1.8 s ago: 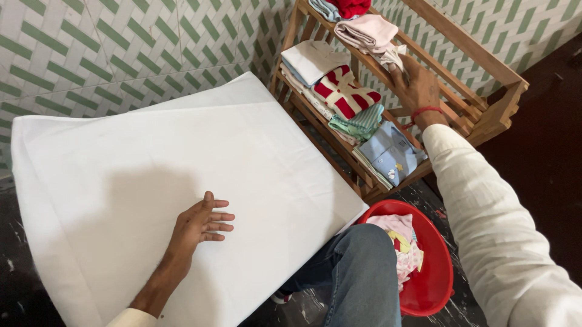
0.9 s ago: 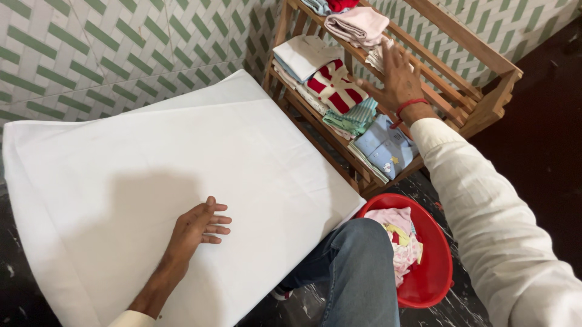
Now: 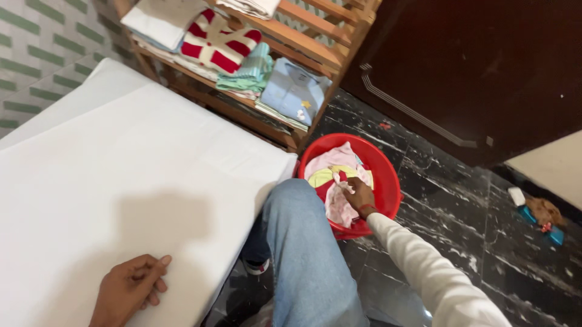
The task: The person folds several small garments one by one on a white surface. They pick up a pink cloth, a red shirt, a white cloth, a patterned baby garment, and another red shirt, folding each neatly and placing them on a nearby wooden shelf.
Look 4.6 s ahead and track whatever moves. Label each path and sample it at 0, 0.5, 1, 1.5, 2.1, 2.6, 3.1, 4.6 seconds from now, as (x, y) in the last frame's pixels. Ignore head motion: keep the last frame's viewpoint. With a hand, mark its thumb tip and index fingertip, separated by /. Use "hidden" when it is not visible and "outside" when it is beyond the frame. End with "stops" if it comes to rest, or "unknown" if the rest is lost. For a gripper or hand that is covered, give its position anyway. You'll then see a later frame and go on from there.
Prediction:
pink-patterned baby shirt: (341, 202) (347, 197) (355, 195) (254, 169) (94, 280) (104, 276) (81, 245) (109, 247)
left hand: (167, 259)/(163, 278) (167, 255)/(163, 275) (161, 255)/(157, 276) (150, 246)/(149, 236) (58, 250)/(55, 250) (98, 282)/(81, 265) (52, 248)/(44, 238) (60, 255)/(63, 241)
right hand: (340, 189)/(347, 177) (335, 208)/(346, 198) (370, 176)/(370, 174) (297, 107)/(288, 100) (120, 191)/(113, 185) (103, 253)/(99, 237) (99, 176)/(104, 173) (131, 204)/(135, 201)

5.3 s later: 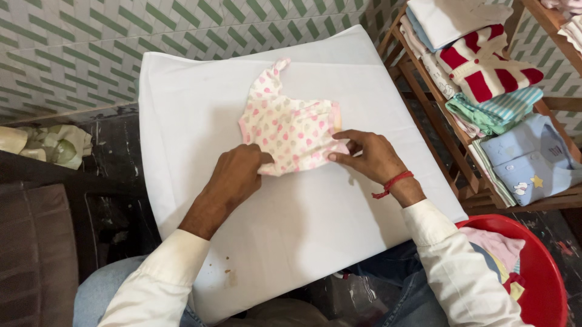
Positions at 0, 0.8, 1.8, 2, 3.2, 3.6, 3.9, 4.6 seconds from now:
pink-patterned baby shirt: (291, 132) (295, 145) (304, 160) (305, 161) (307, 174) stops
left hand: (246, 174)/(269, 162) (263, 205)/(275, 192) (273, 227)/(294, 219) (272, 234)/(292, 225) (278, 185)/(265, 140) (280, 189)/(263, 137) (280, 190)/(260, 137) (281, 181)/(256, 135)
right hand: (331, 159)/(338, 144) (353, 184)/(357, 168) (358, 179)/(371, 176) (360, 181)/(371, 178) (348, 127)/(349, 128) (346, 129)/(348, 125) (343, 128)/(345, 121) (337, 133)/(335, 116)

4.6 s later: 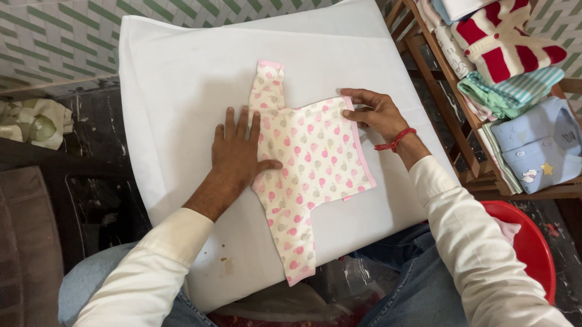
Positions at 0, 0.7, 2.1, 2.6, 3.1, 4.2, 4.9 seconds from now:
left hand: (281, 166)/(254, 114) (277, 149)/(268, 112) (302, 165)/(280, 122) (294, 167)/(284, 133) (293, 167)/(275, 133) (313, 189)/(302, 151) (324, 207)/(319, 171)
right hand: (344, 115)/(342, 95) (335, 124)/(333, 101) (324, 128)/(339, 95) (297, 161)/(300, 126) (329, 141)/(344, 108) (303, 175)/(312, 135) (336, 155)/(353, 125)

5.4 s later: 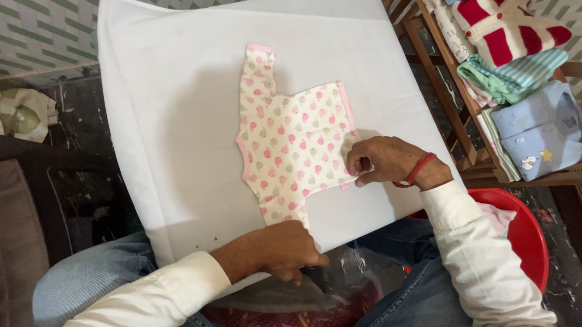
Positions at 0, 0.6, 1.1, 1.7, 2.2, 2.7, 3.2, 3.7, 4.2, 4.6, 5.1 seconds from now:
pink-patterned baby shirt: (296, 143) (298, 132) (294, 132) (294, 132) (294, 132) (295, 138) (302, 168) (305, 167) (306, 171) (311, 181) (309, 179)
left hand: (296, 287)/(313, 265) (276, 162)/(288, 144) (255, 114)/(265, 97) (268, 164)/(275, 153) (264, 198)/(261, 175) (247, 186)/(262, 181) (272, 218)/(279, 214) (256, 113)/(256, 75) (257, 113)/(257, 103) (262, 172)/(282, 137) (276, 187)/(281, 170)
right hand: (358, 187)/(358, 175) (350, 150)/(352, 143) (344, 142)/(343, 129) (322, 151)/(319, 140) (332, 172)/(334, 160) (344, 170)/(340, 164) (345, 189)/(340, 185) (341, 128)/(330, 113) (343, 133)/(340, 127) (350, 154)/(347, 147) (304, 198)/(301, 181)

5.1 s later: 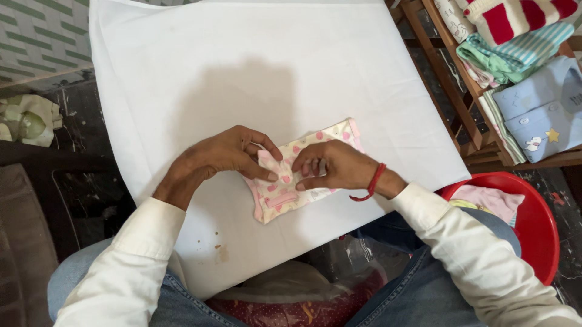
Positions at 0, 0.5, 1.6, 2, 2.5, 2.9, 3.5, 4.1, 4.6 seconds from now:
pink-patterned baby shirt: (305, 170) (304, 170) (305, 170) (307, 172) (319, 173) (327, 171) (306, 189) (282, 190) (277, 188)
left hand: (272, 179)/(277, 162) (264, 186)/(277, 173) (269, 198)/(261, 178) (268, 196)/(258, 176) (302, 149)/(306, 139) (359, 135)/(380, 116) (311, 149)/(324, 144) (239, 171)/(257, 171) (242, 172)/(255, 168)
right hand: (300, 189)/(297, 173) (290, 198)/(296, 183) (294, 191)/(303, 190) (307, 174)/(311, 172) (381, 157)/(396, 155) (378, 177)/(393, 167) (339, 202)/(349, 193) (276, 236)/(276, 224) (278, 233)/(273, 221)

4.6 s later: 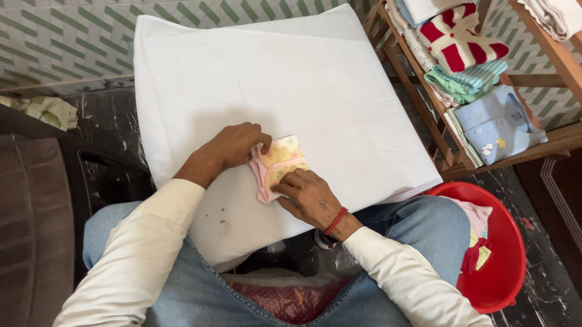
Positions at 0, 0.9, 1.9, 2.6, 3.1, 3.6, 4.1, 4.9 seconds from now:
pink-patterned baby shirt: (278, 166) (294, 166) (297, 169) (297, 170) (318, 158) outside outside outside
left hand: (249, 156)/(260, 152) (281, 141)/(275, 126) (287, 163)/(276, 135) (286, 155)/(281, 145) (303, 147)/(304, 123) (300, 123)/(300, 132) (300, 129)/(299, 139) (302, 131)/(300, 143)
right hand: (279, 201)/(275, 189) (320, 153)/(325, 144) (306, 160)/(336, 140) (299, 169)/(321, 141) (315, 161)/(318, 153) (568, 55)/(570, 31) outside outside

